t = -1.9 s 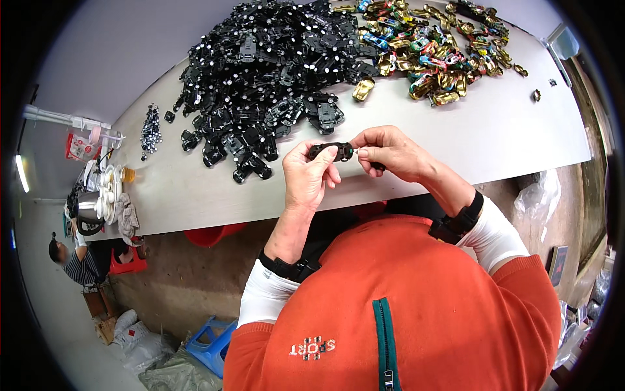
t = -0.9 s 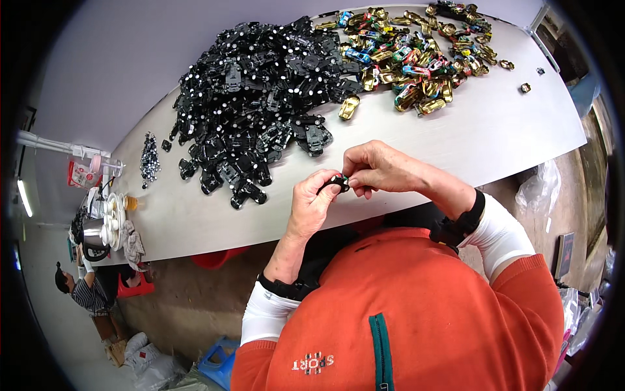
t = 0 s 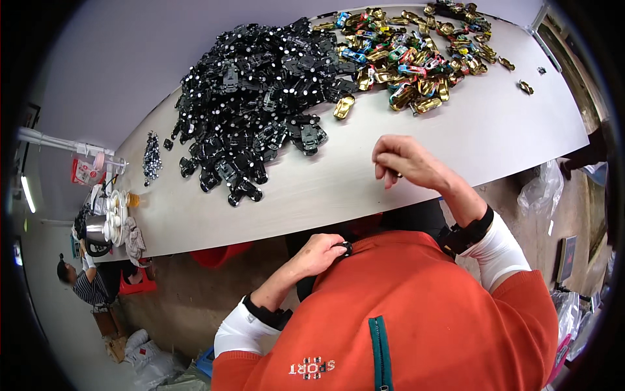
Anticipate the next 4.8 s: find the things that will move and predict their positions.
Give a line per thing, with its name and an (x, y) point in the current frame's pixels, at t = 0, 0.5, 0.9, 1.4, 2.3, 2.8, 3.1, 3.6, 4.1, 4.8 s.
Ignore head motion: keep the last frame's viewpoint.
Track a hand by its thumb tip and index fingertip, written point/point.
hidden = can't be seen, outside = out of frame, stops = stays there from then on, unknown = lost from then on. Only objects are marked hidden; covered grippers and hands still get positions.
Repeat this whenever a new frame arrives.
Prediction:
small black-handled screwdriver: (394, 173) (375, 144) (360, 124) hidden hidden hidden hidden hidden (354, 169) hidden
black toy car chassis: (311, 135) (306, 140) (329, 111) (298, 168) (320, 177) (324, 179) (310, 177) (314, 173) (320, 173) (333, 184)
gold, yellow and green car shell: (344, 107) (344, 107) (344, 107) (344, 107) (368, 145) (365, 133) (341, 153) (333, 164) (326, 171) (330, 180)
left hand: (344, 244)/(345, 245) (345, 242)/(345, 230) (327, 181)/(330, 170) (295, 169)/(295, 156) (311, 177)/(320, 163) (315, 180)/(321, 164) (304, 181)/(306, 164) (312, 178)/(310, 160) (326, 181)/(321, 160) (337, 185)/(334, 163)
right hand: (378, 162)/(377, 169) (321, 148)/(317, 143) (343, 105)/(343, 107) (348, 132)/(345, 125) (370, 135)/(374, 137) (357, 135)/(378, 123) (342, 154)/(342, 145) (337, 170)/(333, 156) (335, 178)/(327, 159) (342, 185)/(339, 177)

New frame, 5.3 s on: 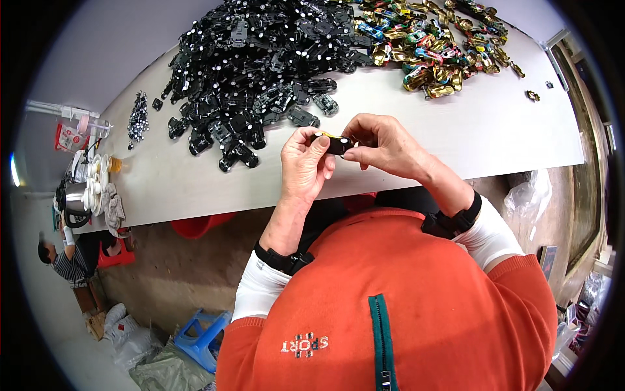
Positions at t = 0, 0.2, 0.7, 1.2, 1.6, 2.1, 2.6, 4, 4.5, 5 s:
small black-handled screwdriver: hidden hidden (373, 166) (362, 156) (365, 167) (375, 159) (372, 169) hidden hidden hidden
black toy car chassis: (334, 145) (328, 144) (331, 148) (334, 148) (331, 143) (336, 160) (343, 163) hidden hidden hidden
gold, yellow and green car shell: (331, 137) (324, 137) (332, 141) (336, 145) (339, 148) (343, 153) (347, 157) hidden hidden hidden
left hand: (328, 139)/(325, 134) (331, 142)/(330, 133) (328, 142)/(334, 138) (341, 144)/(339, 140) (332, 137)/(332, 141) (338, 157)/(345, 157) (348, 163)/(352, 162) (349, 200)/(347, 195) (322, 187)/(328, 177) (386, 133)/(386, 125)
right hand: (347, 149)/(348, 141) (358, 140)/(351, 136) (364, 154)/(354, 154) (360, 150)/(357, 154) (354, 155)/(349, 158) (363, 147)/(357, 153) (361, 161)/(360, 164) (440, 118)/(437, 113) (423, 69)/(413, 65) (416, 67)/(413, 65)

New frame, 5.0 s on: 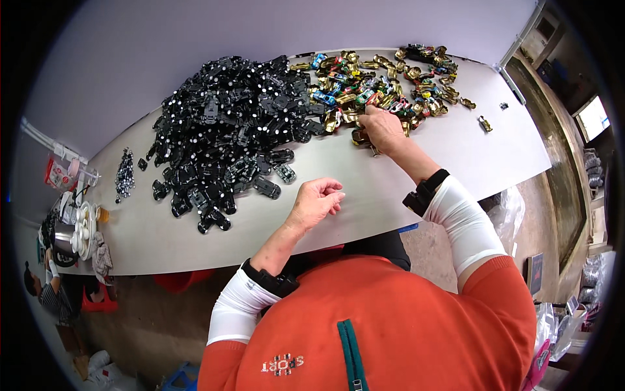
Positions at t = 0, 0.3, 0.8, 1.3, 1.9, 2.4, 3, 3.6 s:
green and red car shell: hidden (325, 143) (318, 151) (317, 158) (314, 175) (324, 179) (312, 189) (302, 188)
black toy car chassis: (267, 188) (267, 188) (267, 188) (267, 188) (267, 188) (268, 188) (278, 190) (284, 192)
left hand: (340, 194)/(341, 185) (329, 154)/(324, 144) (315, 152)/(316, 147) (312, 157)/(311, 151) (300, 180)/(304, 182) (257, 193)/(258, 184) (274, 189)/(277, 186) (274, 194)/(281, 179)
right hand: (368, 128)/(365, 126) (334, 143)/(333, 143) (331, 146)/(331, 147) (326, 164)/(328, 159) (322, 185)/(315, 168) (330, 188)/(328, 178) (316, 195)/(311, 193) (307, 193)/(304, 188)

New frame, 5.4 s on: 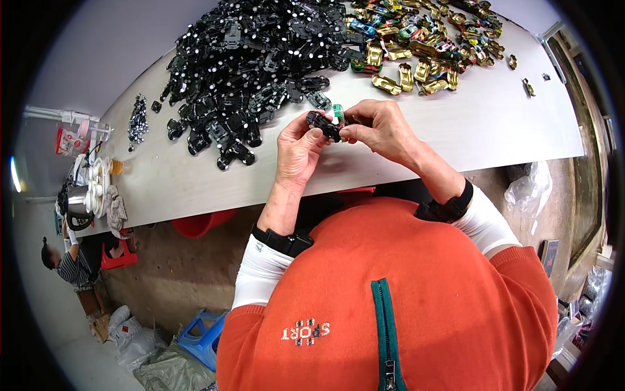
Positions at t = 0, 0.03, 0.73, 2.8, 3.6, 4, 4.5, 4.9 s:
small black-handled screwdriver: (353, 120) (354, 121) (357, 127) hidden (362, 152) stops
green and red car shell: (339, 117) (339, 118) (331, 119) (324, 111) (332, 128) (334, 126) hidden hidden
left hand: (319, 129)/(320, 113) (320, 129)/(320, 113) (332, 130)/(328, 110) (311, 113)/(312, 109) (318, 131)/(324, 126) (325, 132)/(328, 127) (326, 124)/(328, 124) (331, 124)/(330, 122)
right hand: (347, 131)/(344, 122) (347, 131)/(344, 122) (344, 133)/(333, 113) (345, 135)/(341, 112) (350, 136)/(340, 134) (349, 135)/(347, 136) (351, 129)/(348, 128) (346, 128)/(346, 127)

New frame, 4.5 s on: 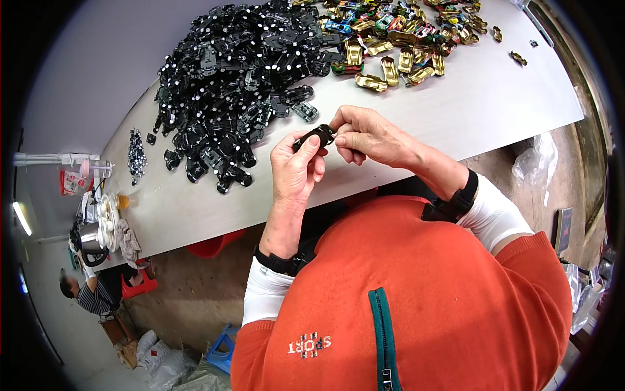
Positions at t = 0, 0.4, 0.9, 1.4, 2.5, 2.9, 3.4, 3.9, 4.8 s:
black toy car chassis: (313, 139) (314, 138) (308, 138) (305, 131) (327, 157) (327, 155) (337, 161) hidden hidden
black and grey toy car chassis: (305, 111) (305, 111) (305, 111) (305, 111) (305, 111) (305, 111) (305, 111) (305, 111) (306, 138)
left hand: (314, 135)/(316, 134) (318, 134)/(318, 132) (312, 135)/(311, 137) (307, 126)/(306, 125) (335, 160)/(340, 156) (334, 158)/(339, 156) (341, 162)/(348, 161) (352, 189)/(353, 190) (304, 138)/(304, 127)
right hand: (339, 136)/(336, 136) (335, 135)/(334, 134) (332, 143)/(329, 141) (326, 144)/(327, 145) (344, 152)/(343, 153) (340, 151)/(344, 152) (350, 153)/(354, 157) (392, 97)/(392, 92) (330, 142)/(331, 122)

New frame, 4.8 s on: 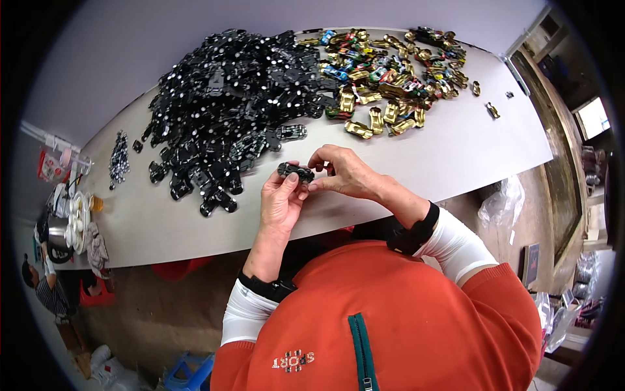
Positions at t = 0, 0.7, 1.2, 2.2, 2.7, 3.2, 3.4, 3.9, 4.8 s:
small black-handled screwdriver: hidden (364, 160) hidden hidden (345, 161) (342, 170) (350, 164) (341, 169) (346, 176)
black and grey toy car chassis: (296, 173) (299, 178) (297, 179) (302, 180) (296, 178) (303, 180) (299, 178) (308, 178) (324, 191)
blue and gold car shell: (358, 129) (339, 157) (349, 180) (335, 161) (322, 166) (318, 171) (326, 168) (317, 170) (316, 182)
left hand: (295, 173)/(295, 162) (296, 178)/(301, 167) (292, 178)/(300, 166) (297, 182)/(303, 168) (297, 185)/(295, 166) (304, 186)/(303, 166) (299, 184)/(299, 165) (312, 186)/(309, 168) (318, 178)/(317, 172)
right hand: (318, 180)/(320, 161) (347, 149)/(346, 150) (353, 181)/(347, 156) (341, 165)/(338, 148) (325, 172)/(320, 165) (324, 180)/(320, 170) (328, 176)/(324, 167) (326, 181)/(319, 166) (325, 185)/(329, 175)

